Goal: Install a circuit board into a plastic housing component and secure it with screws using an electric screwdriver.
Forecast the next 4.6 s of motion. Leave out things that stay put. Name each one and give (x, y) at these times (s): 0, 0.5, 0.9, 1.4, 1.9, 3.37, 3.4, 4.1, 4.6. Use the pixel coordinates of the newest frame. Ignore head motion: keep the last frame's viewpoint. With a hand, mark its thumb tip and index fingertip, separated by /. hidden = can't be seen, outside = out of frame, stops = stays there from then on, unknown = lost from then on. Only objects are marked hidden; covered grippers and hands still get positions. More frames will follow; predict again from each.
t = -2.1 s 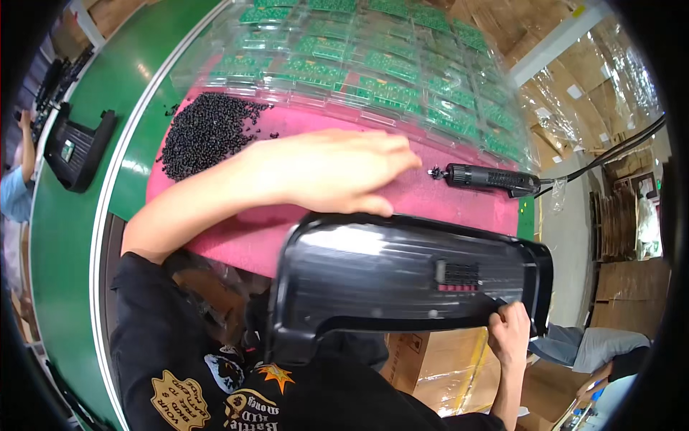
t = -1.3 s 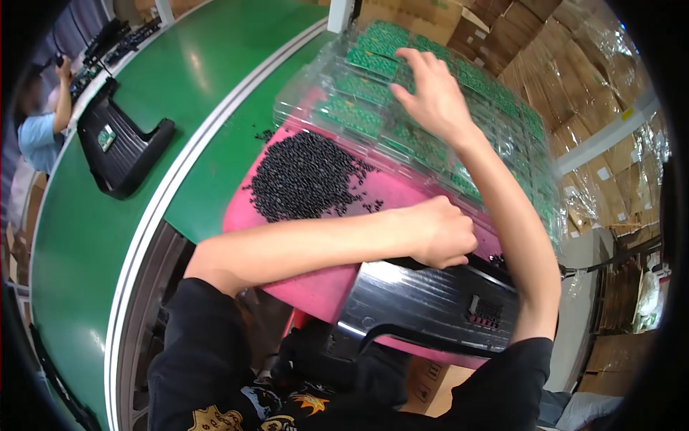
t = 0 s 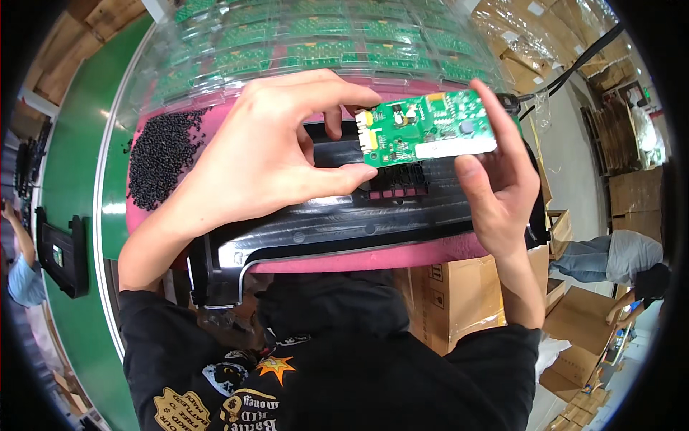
green circuit board: (426, 127) (398, 215) (393, 182) (395, 180) (386, 178) stops
black electric screwdriver: (504, 103) (504, 103) (504, 103) (504, 103) (504, 103) (515, 159) (515, 158) (506, 168) (521, 161)
left hand: (355, 167)/(377, 101) (344, 233)/(364, 187) (340, 205)/(360, 159) (352, 204)/(363, 155) (248, 90)/(239, 81) (346, 152)/(354, 142) (347, 153)/(354, 143) (359, 169)/(358, 145) (343, 138)/(339, 128)
right hand: (453, 159)/(479, 83) (436, 233)/(437, 187) (431, 203)/(432, 158) (437, 202)/(435, 158) (536, 128)/(543, 98) (616, 164)/(576, 88) (619, 179)/(582, 99) (611, 213)/(576, 116) (628, 203)/(577, 71)

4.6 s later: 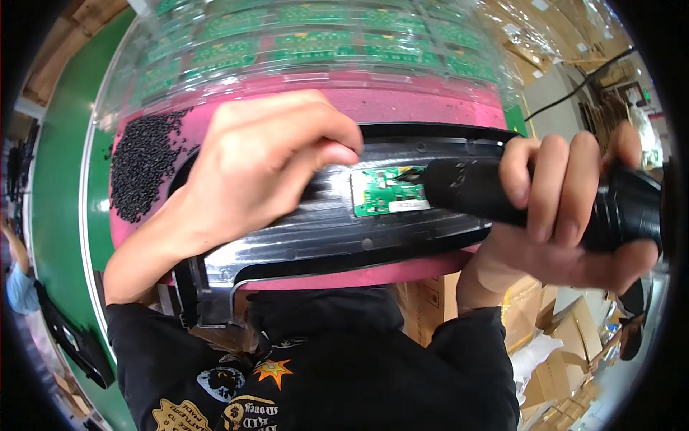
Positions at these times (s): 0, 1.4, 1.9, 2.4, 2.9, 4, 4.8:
black electric screwdriver: (544, 196) (534, 139) (540, 134) (534, 188) (521, 207) (504, 171) (521, 176)
left hand: (345, 154)/(340, 143) (320, 220)/(315, 208) (327, 218)/(323, 208) (342, 209)/(341, 194) (356, 198)/(350, 178) (353, 141)/(333, 136) (350, 189)/(351, 169)
right hand: (644, 273)/(629, 125) (583, 127)/(528, 83) (571, 125)/(507, 76) (632, 215)/(604, 139) (610, 262)/(599, 183) (567, 170)/(509, 106) (625, 197)/(587, 133)

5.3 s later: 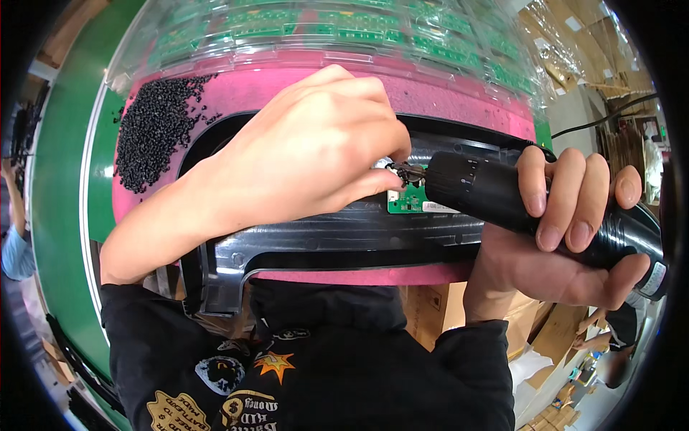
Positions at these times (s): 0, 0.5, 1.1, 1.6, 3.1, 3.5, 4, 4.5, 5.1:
black plastic housing: (366, 207) (366, 207) (366, 207) (366, 207) (366, 207) (366, 207) (366, 207) (366, 207) (378, 156)
green circuit board: (420, 192) (420, 192) (420, 192) (420, 192) (420, 192) (420, 192) (420, 192) (420, 192) (394, 158)
black electric screwdriver: (544, 210) (542, 208) (554, 241) (553, 230) (574, 215) (571, 205) (574, 197) (512, 123) (512, 123)
left hand: (381, 180)/(394, 151) (379, 145)/(379, 132) (399, 174)/(395, 152) (378, 191)/(374, 177) (368, 173)/(385, 158) (367, 178)/(385, 163) (368, 175)/(382, 164) (377, 149)/(401, 133) (173, 151)/(162, 146)
right hand: (641, 283)/(628, 197) (635, 256)/(599, 156) (537, 362)/(521, 207) (613, 327)/(601, 203) (630, 257)/(609, 178) (628, 229)/(588, 155) (633, 237)/(592, 156) (585, 139)/(572, 128) (563, 326)/(585, 327)

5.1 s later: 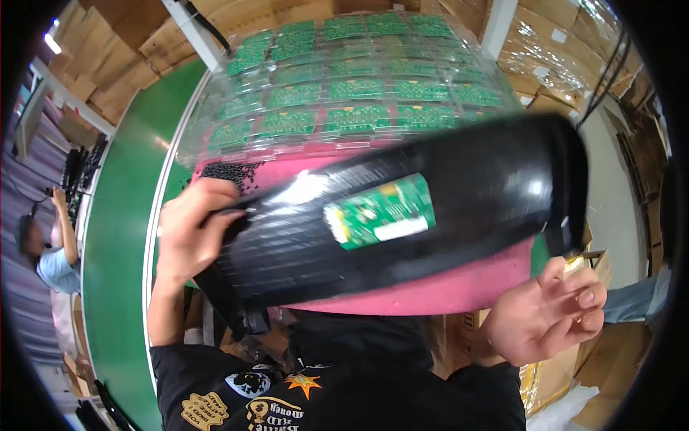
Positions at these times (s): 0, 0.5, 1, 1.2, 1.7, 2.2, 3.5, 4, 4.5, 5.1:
black plastic housing: (382, 215) (114, 203) (113, 217) (117, 233) stops
green circuit board: (380, 211) (99, 197) (101, 227) (111, 236) stops
left hand: (234, 209)/(228, 203) (92, 251)/(94, 225) (103, 227)/(95, 230) (149, 172)/(154, 159) (358, 214)/(350, 205) (358, 239)/(346, 229) (367, 255)/(351, 223) (364, 257)/(349, 224) (364, 259)/(348, 224) (359, 238)/(349, 215)
right hand: (555, 326)/(584, 322) (508, 254)/(520, 238) (508, 243)/(515, 235) (470, 257)/(481, 244) (386, 207)/(394, 193) (384, 231)/(391, 219) (389, 268)/(400, 260) (387, 267)/(401, 258) (388, 271)/(395, 260) (379, 268)/(397, 259)

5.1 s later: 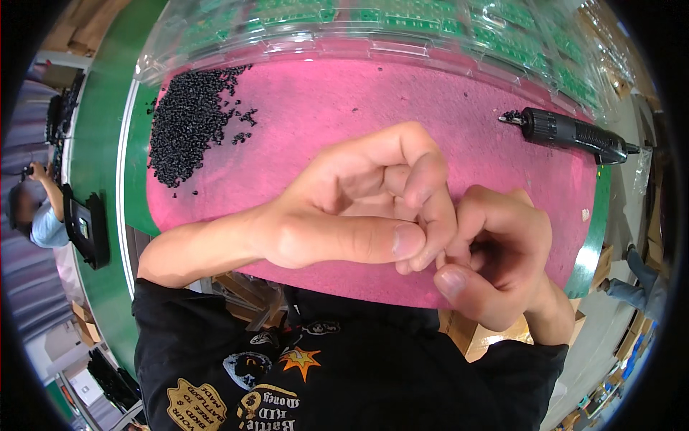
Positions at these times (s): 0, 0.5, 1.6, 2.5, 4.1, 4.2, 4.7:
left hand: (419, 243)/(404, 192) (421, 252)/(408, 189) (422, 237)/(399, 220) (430, 239)/(399, 201) (387, 223)/(406, 223) (389, 227)/(418, 246) (409, 244)/(433, 265)
right hand: (431, 275)/(460, 266) (433, 257)/(462, 258) (439, 241)/(460, 238) (439, 240)/(462, 242) (448, 269)/(456, 268) (449, 262)/(457, 260) (451, 263)/(452, 260)

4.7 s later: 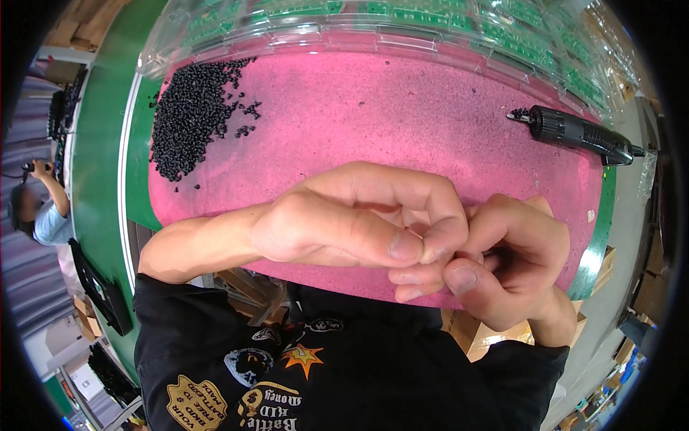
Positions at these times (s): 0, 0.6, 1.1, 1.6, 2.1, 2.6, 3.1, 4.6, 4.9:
left hand: (417, 248)/(438, 266) (427, 273)/(439, 250) (420, 274)/(435, 241) (427, 263)/(442, 230) (424, 283)/(441, 252) (423, 277)/(443, 251) (422, 284)/(450, 246) (416, 290)/(407, 292) (425, 293)/(410, 294)
right hand: (455, 262)/(456, 259) (438, 278)/(461, 253) (435, 290)/(457, 270) (435, 276)/(455, 255) (418, 273)/(462, 256) (417, 274)/(452, 268) (405, 291)/(458, 287) (423, 291)/(458, 270) (426, 297)/(455, 268)

